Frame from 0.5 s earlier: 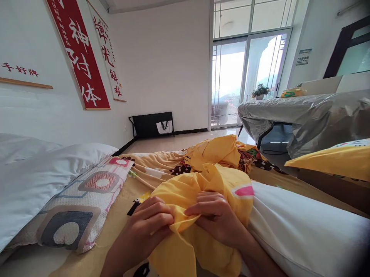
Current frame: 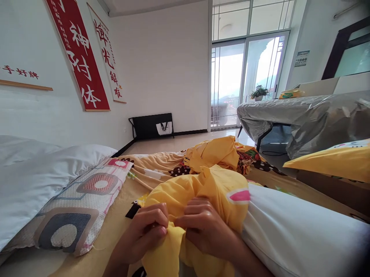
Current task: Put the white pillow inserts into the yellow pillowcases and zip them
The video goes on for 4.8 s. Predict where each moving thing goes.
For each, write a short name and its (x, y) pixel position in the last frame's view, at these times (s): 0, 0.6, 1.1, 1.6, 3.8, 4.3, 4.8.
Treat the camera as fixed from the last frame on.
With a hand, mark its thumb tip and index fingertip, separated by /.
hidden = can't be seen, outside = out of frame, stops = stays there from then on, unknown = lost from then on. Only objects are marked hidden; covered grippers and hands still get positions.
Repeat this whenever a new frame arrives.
yellow pillowcase: (197, 212) (195, 215) (190, 215) (192, 211) (188, 210) (193, 211) (190, 211)
white pillow insert: (298, 232) (298, 235) (293, 231) (290, 229) (289, 230) (290, 229) (292, 230)
left hand: (166, 230)/(161, 242) (166, 229)/(172, 223) (160, 223)/(159, 224) (167, 233)/(170, 200) (158, 197)/(162, 197) (171, 214)/(166, 213) (160, 212)/(160, 213)
right hand: (184, 223)/(175, 234) (186, 213)/(179, 217) (182, 208)/(181, 215) (202, 184)/(199, 187) (184, 196)/(180, 201) (184, 201)/(183, 208) (183, 199)/(183, 207)

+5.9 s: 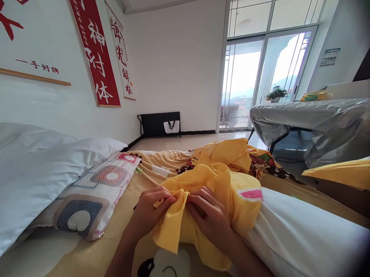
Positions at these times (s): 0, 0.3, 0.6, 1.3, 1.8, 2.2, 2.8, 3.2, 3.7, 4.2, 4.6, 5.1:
yellow pillowcase: (205, 208) (207, 208) (206, 207) (182, 224) (183, 225) (184, 223) (182, 219) (177, 216) (180, 216) (212, 227) (227, 226) (221, 225)
white pillow insert: (304, 234) (314, 238) (321, 240) (348, 262) outside (348, 260) (342, 255) (324, 240) (332, 246) hidden hidden hidden
left hand: (175, 197)/(175, 203) (179, 209)/(181, 205) (173, 198)/(176, 198) (134, 194)/(139, 189) (127, 187)/(136, 183) (118, 201)/(127, 195) (133, 210)/(125, 200) (123, 188)/(128, 189) (142, 194)/(151, 187) (173, 176)/(171, 175) (186, 177)/(179, 160) (185, 180)/(179, 169)
right hand: (189, 201)/(184, 203) (193, 197)/(192, 193) (193, 194)/(191, 191) (182, 167)/(190, 176) (147, 193)/(137, 187) (142, 202)/(141, 204) (148, 184)/(145, 172) (144, 172)/(142, 175) (139, 169)/(139, 172) (149, 145)/(138, 146) (162, 130)/(154, 129) (170, 137)/(173, 143)

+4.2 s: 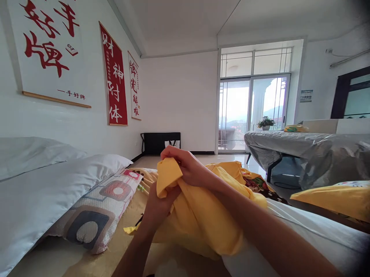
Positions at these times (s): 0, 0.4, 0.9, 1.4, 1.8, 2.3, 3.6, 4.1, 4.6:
yellow pillowcase: (202, 212) (211, 211) (209, 216) (200, 220) (197, 224) (201, 220) (195, 210) (191, 207) (188, 208)
white pillow insert: (298, 239) (332, 263) (345, 273) (329, 270) (317, 265) (314, 265) (286, 243) (269, 226) (273, 228)
left hand: (180, 184)/(178, 185) (188, 184)/(184, 174) (188, 186)/(183, 181) (167, 184)/(167, 175) (171, 187)/(165, 184) (175, 204)/(171, 204) (171, 204)/(169, 207) (171, 190)/(166, 188) (167, 184)/(162, 186)
right hand: (170, 164)/(165, 164) (177, 156)/(173, 156) (179, 160)/(180, 163) (173, 176)/(166, 173) (167, 178)/(166, 180) (167, 176)/(162, 178) (172, 160)/(180, 165) (164, 161)/(162, 165) (167, 159)/(170, 162)

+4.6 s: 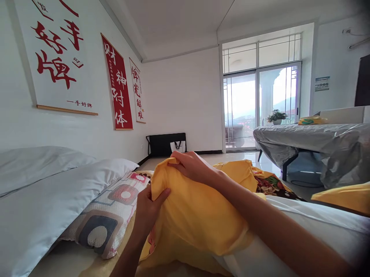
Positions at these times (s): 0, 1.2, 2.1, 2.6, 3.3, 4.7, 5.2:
yellow pillowcase: (194, 214) (192, 225) (194, 228) (194, 230) (198, 220) stops
white pillow insert: (292, 239) (311, 258) (318, 265) (318, 264) (315, 264) (319, 264) (316, 264)
left hand: (171, 188)/(167, 190) (160, 195)/(157, 193) (162, 201)/(156, 195) (145, 202)/(148, 212) (175, 212)/(171, 204) (180, 216)/(176, 208) (165, 210)/(166, 216)
right hand: (170, 163)/(174, 166) (164, 170)/(162, 174) (164, 172)/(163, 176) (163, 173)/(167, 176) (171, 162)/(171, 165) (174, 163)/(179, 162) (171, 174)/(177, 177)

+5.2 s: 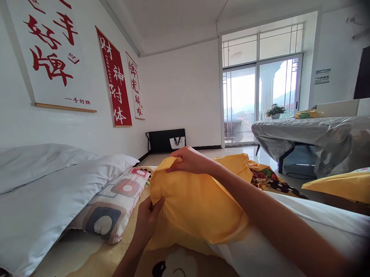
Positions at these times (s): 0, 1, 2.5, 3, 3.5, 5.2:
yellow pillowcase: (195, 205) (186, 211) (153, 200) (150, 207) (148, 193) (149, 220)
white pillow insert: (290, 235) (287, 239) (246, 215) (227, 207) (239, 206) (219, 191)
left hand: (165, 199)/(165, 204) (155, 177)/(153, 169) (128, 154)/(127, 152) (125, 165)/(123, 168) (123, 162)/(119, 162) (218, 228)/(217, 223)
right hand: (169, 166)/(174, 169) (170, 175)/(169, 169) (216, 169)/(215, 172) (206, 164)/(203, 165) (191, 192)/(191, 191) (199, 198)/(188, 200)

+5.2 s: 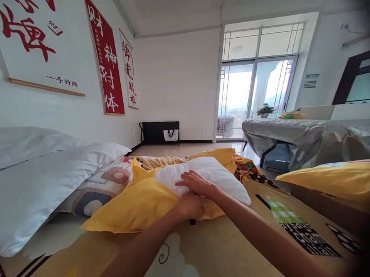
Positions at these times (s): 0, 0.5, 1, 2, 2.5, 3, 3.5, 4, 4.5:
yellow pillowcase: (139, 204) (142, 208) (142, 217) (131, 200) (134, 203) (135, 203) (130, 206) (139, 204) (144, 204)
white pillow insert: (205, 178) (211, 195) (213, 205) (205, 206) (211, 209) (211, 216) (215, 215) (234, 215) (222, 215)
left hand: (201, 210)/(200, 206) (187, 202)/(181, 205) (181, 189)/(173, 197) (163, 178)/(167, 168) (181, 172)/(183, 172) (186, 184)/(185, 183) (187, 182)/(187, 186) (201, 214)/(206, 208) (108, 187)/(88, 178)
right hand: (187, 184)/(177, 186) (198, 211)/(193, 216) (202, 235)/(197, 232) (180, 185)/(183, 174) (171, 215)/(175, 198) (176, 198)/(181, 195) (180, 204)/(182, 198) (171, 166)/(169, 160) (169, 173)/(178, 175)

